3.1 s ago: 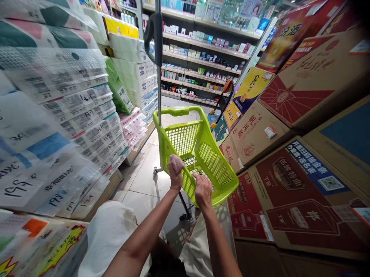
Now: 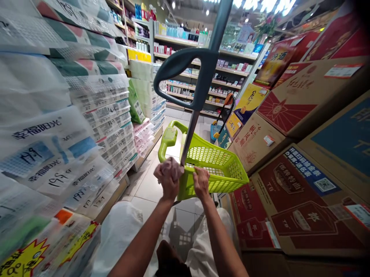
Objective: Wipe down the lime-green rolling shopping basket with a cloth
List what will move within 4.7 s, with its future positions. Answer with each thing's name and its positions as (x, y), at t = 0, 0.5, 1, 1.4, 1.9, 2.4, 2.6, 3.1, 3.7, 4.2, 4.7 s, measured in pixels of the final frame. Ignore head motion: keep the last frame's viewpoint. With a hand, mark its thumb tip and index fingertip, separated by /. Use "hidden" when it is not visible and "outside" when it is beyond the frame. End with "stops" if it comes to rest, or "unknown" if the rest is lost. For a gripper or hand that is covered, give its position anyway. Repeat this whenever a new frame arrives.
lime-green rolling shopping basket: (202, 164) (204, 162) (205, 162) (203, 157) (201, 156) (200, 155) (199, 155) (198, 157) (201, 161) stops
pale pink cloth: (172, 168) (169, 171) (166, 174) (176, 157) (187, 184) (178, 171) (176, 167) (177, 167) (172, 148) (193, 152) (189, 166)
right hand: (196, 172)/(193, 169) (198, 169)/(193, 172) (199, 170)/(196, 174) (210, 170)/(207, 175) (215, 176)/(207, 171) (204, 185)/(199, 175) (206, 183)/(198, 177) (214, 186)/(205, 180) (224, 192)/(217, 183) (217, 189)/(211, 184) (224, 189)/(214, 185)

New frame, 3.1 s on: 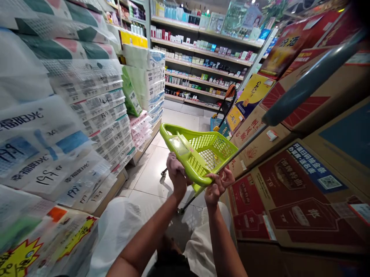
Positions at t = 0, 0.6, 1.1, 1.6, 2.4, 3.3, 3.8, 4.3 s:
lime-green rolling shopping basket: (198, 154) (201, 158) (202, 155) (201, 155) (199, 157) (205, 154) stops
pale pink cloth: (175, 164) (170, 144) (192, 148) (188, 163) (166, 151) (187, 161) (172, 163) (173, 166)
left hand: (180, 158)/(182, 158) (174, 151)/(177, 141) (194, 150)/(189, 150) (193, 167)/(198, 160) (169, 152)/(167, 146) (193, 163)/(188, 162) (172, 160)/(177, 161) (173, 161)/(175, 165)
right hand: (214, 185)/(205, 178) (224, 190)/(216, 181) (217, 187)/(210, 181) (223, 187)/(214, 182) (222, 178)/(216, 183) (226, 168)/(223, 170) (224, 166)/(221, 161) (214, 168)/(213, 162)

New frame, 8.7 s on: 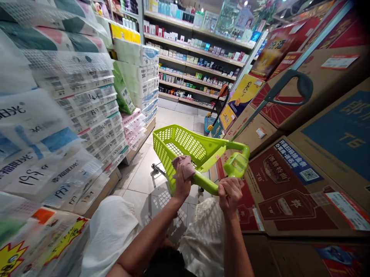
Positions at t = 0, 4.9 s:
lime-green rolling shopping basket: (194, 154) (190, 163)
right hand: (221, 185)/(218, 191) (190, 172)/(192, 178)

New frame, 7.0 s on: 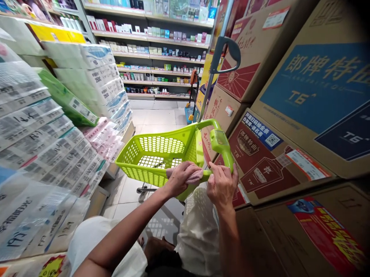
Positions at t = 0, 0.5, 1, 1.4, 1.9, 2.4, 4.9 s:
pale pink cloth: (192, 175) (193, 148) (193, 130) (195, 155) (199, 167) (166, 167) hidden
right hand: (212, 175)/(209, 163) (211, 176)/(206, 163) (210, 177)/(204, 168) (211, 177)/(206, 169) (212, 179)/(208, 167) (204, 176)/(201, 171) (206, 165)/(202, 162)

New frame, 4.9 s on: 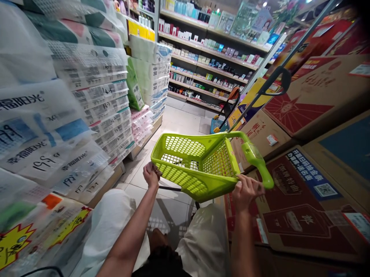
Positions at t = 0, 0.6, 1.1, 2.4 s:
pale pink cloth: hidden (152, 170) (151, 172) (157, 152)
right hand: (239, 184)/(234, 179) (187, 172)/(186, 171) (187, 176)/(186, 176) (191, 183)/(190, 186)

